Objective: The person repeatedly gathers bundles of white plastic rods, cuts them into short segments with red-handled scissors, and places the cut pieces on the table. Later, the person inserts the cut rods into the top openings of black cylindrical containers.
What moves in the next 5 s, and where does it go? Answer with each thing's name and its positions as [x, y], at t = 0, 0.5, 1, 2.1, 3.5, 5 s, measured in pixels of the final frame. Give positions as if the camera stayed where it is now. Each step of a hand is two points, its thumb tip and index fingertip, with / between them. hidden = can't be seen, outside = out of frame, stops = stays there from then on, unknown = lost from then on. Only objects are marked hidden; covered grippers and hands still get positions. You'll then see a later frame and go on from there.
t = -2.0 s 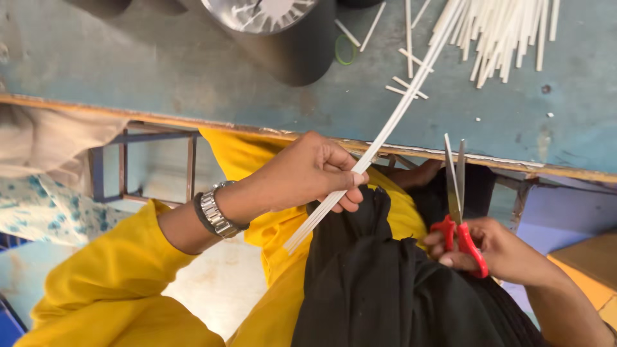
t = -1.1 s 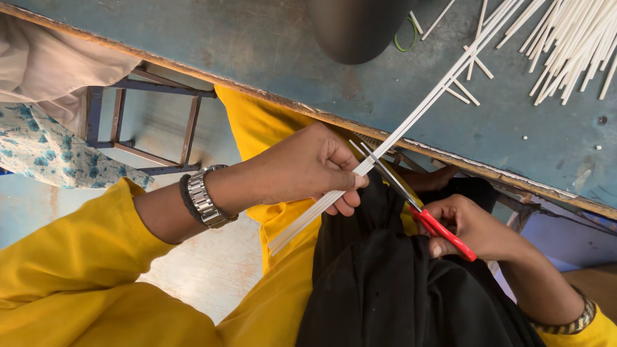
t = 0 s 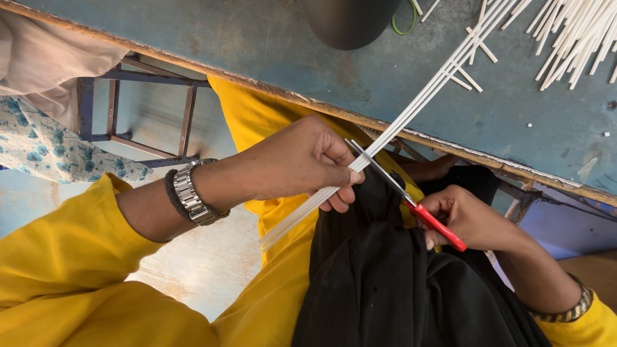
red-handled scissors: [409, 200] [403, 200] [402, 203] [536, 173] [612, 154] outside
bundle of long white plastic rods: [393, 130] [362, 153] [366, 149] [377, 77] [402, 105] [473, 148]
right hand: [420, 250]/[432, 236] [413, 248]/[427, 239] [413, 249]/[423, 242] [513, 229]/[447, 192] [548, 193]/[590, 175] [431, 219]/[440, 195]

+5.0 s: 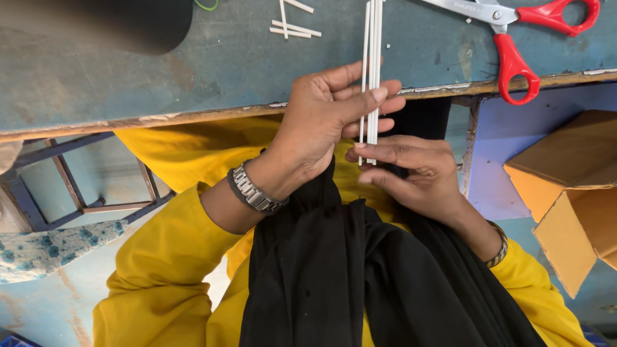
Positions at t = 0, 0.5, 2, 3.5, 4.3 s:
red-handled scissors: [501, 17] [501, 17] [501, 17] [501, 17] [500, 38]
bundle of long white plastic rods: [372, 85] [378, 91] [375, 99] [368, 101] [286, 78]
left hand: [378, 91]/[384, 62] [382, 95]/[393, 70] [380, 112]/[388, 88] [371, 76]/[385, 70] [295, 59]/[310, 57]
right hand: [363, 172]/[359, 147] [368, 167]/[368, 147] [364, 170]/[364, 153] [359, 202]/[355, 186] [513, 99]/[564, 47]

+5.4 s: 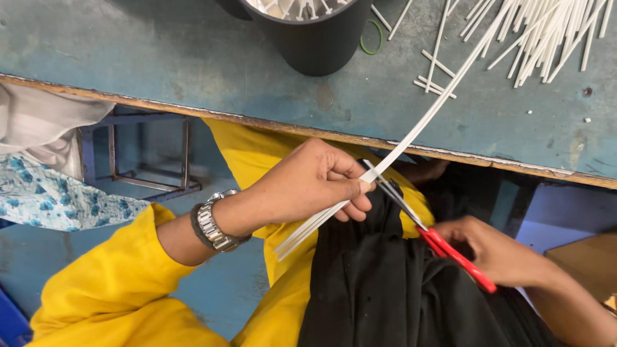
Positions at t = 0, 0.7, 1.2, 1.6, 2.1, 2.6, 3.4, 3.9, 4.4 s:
red-handled scissors: [422, 227] [403, 217] [387, 214] [377, 215] [377, 216] [379, 216] [383, 202] [502, 175] [499, 172]
bundle of long white plastic rods: [397, 151] [393, 160] [377, 157] [364, 151] [361, 150] [358, 143] [367, 106] stops
left hand: [366, 185]/[369, 194] [362, 193]/[361, 202] [344, 191]/[345, 201] [328, 186]/[332, 196] [323, 185]/[328, 194] [322, 179]/[327, 188] [320, 169]/[326, 177] unknown
right hand: [442, 266]/[432, 254] [432, 262]/[423, 251] [409, 269]/[399, 250] [404, 268]/[393, 250] [402, 265]/[399, 255] [400, 263]/[410, 255] [399, 262]/[404, 244] [507, 249]/[430, 205] [495, 242]/[428, 204]

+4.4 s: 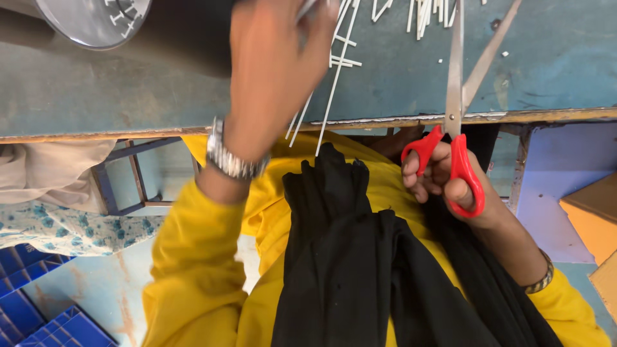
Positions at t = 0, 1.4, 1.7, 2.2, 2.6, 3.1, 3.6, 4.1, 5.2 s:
red-handled scissors: [453, 121] hidden [601, 76] stops
bundle of long white plastic rods: [326, 87] [353, 81] [381, 81] [388, 78] [382, 82] [377, 83] [391, 90] [404, 96] [402, 102]
right hand: [467, 192]/[411, 169] [491, 113]/[499, 107] [367, 182]/[373, 141] [370, 159]/[367, 140] [371, 160]/[363, 147] [372, 189]/[366, 163] [382, 185]/[382, 156] [392, 175]/[392, 155] [391, 173]/[388, 159]

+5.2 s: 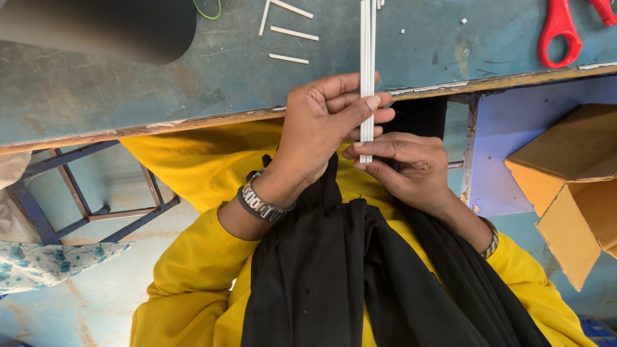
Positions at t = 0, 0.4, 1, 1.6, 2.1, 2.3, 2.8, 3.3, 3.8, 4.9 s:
red-handled scissors: [564, 14] [564, 14] [564, 14] [564, 14] [564, 14] outside [559, 99] [397, 172] [375, 183] [368, 179]
bundle of long white plastic rods: [367, 83] [364, 72] [377, 83] [375, 100] [337, 61] [314, 66] [253, 63] [262, 100] [324, 102] [326, 108]
left hand: [370, 100]/[374, 75] [366, 98]/[378, 87] [383, 61]/[394, 58] [382, 57]/[395, 53] [326, 92]/[334, 97] [302, 96]/[313, 99] [244, 96]/[253, 96] [243, 154]/[252, 151] [297, 153]/[302, 160] [300, 157]/[304, 166]
right hand: [362, 159]/[358, 145] [359, 180]/[354, 162] [363, 193]/[361, 172] [380, 193]/[385, 161] [547, 64]/[602, 28] [547, 83]/[604, 43] [491, 125]/[501, 100] [400, 220]/[391, 201] [395, 221]/[397, 204] [388, 214]/[395, 201]

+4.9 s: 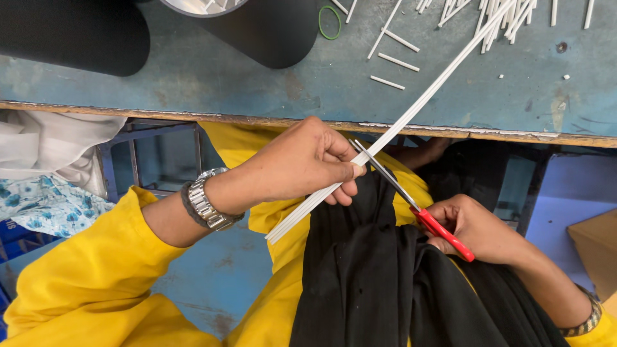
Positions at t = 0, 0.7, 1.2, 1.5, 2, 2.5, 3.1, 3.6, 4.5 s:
red-handled scissors: [415, 207] [416, 208] [415, 206] [414, 206] [414, 206] [412, 207] [412, 210] [412, 213] [476, 196]
bundle of long white plastic rods: [393, 131] [399, 132] [397, 135] [396, 136] [395, 135] [393, 134] [389, 136] [384, 132] [393, 93]
left hand: [359, 171]/[359, 180] [362, 173]/[362, 184] [363, 172]/[363, 183] [363, 173]/[363, 183] [361, 173]/[360, 184] [360, 172]/[357, 184] [356, 171]/[355, 181] [353, 172]/[351, 182] [417, 61]/[420, 78]
right hand: [424, 250]/[434, 239] [429, 251]/[438, 238] [430, 250]/[435, 238] [428, 250]/[434, 238] [430, 250]/[434, 240] [427, 249]/[430, 240] [422, 249]/[436, 246] [418, 251]/[439, 247] [465, 244]/[428, 219]

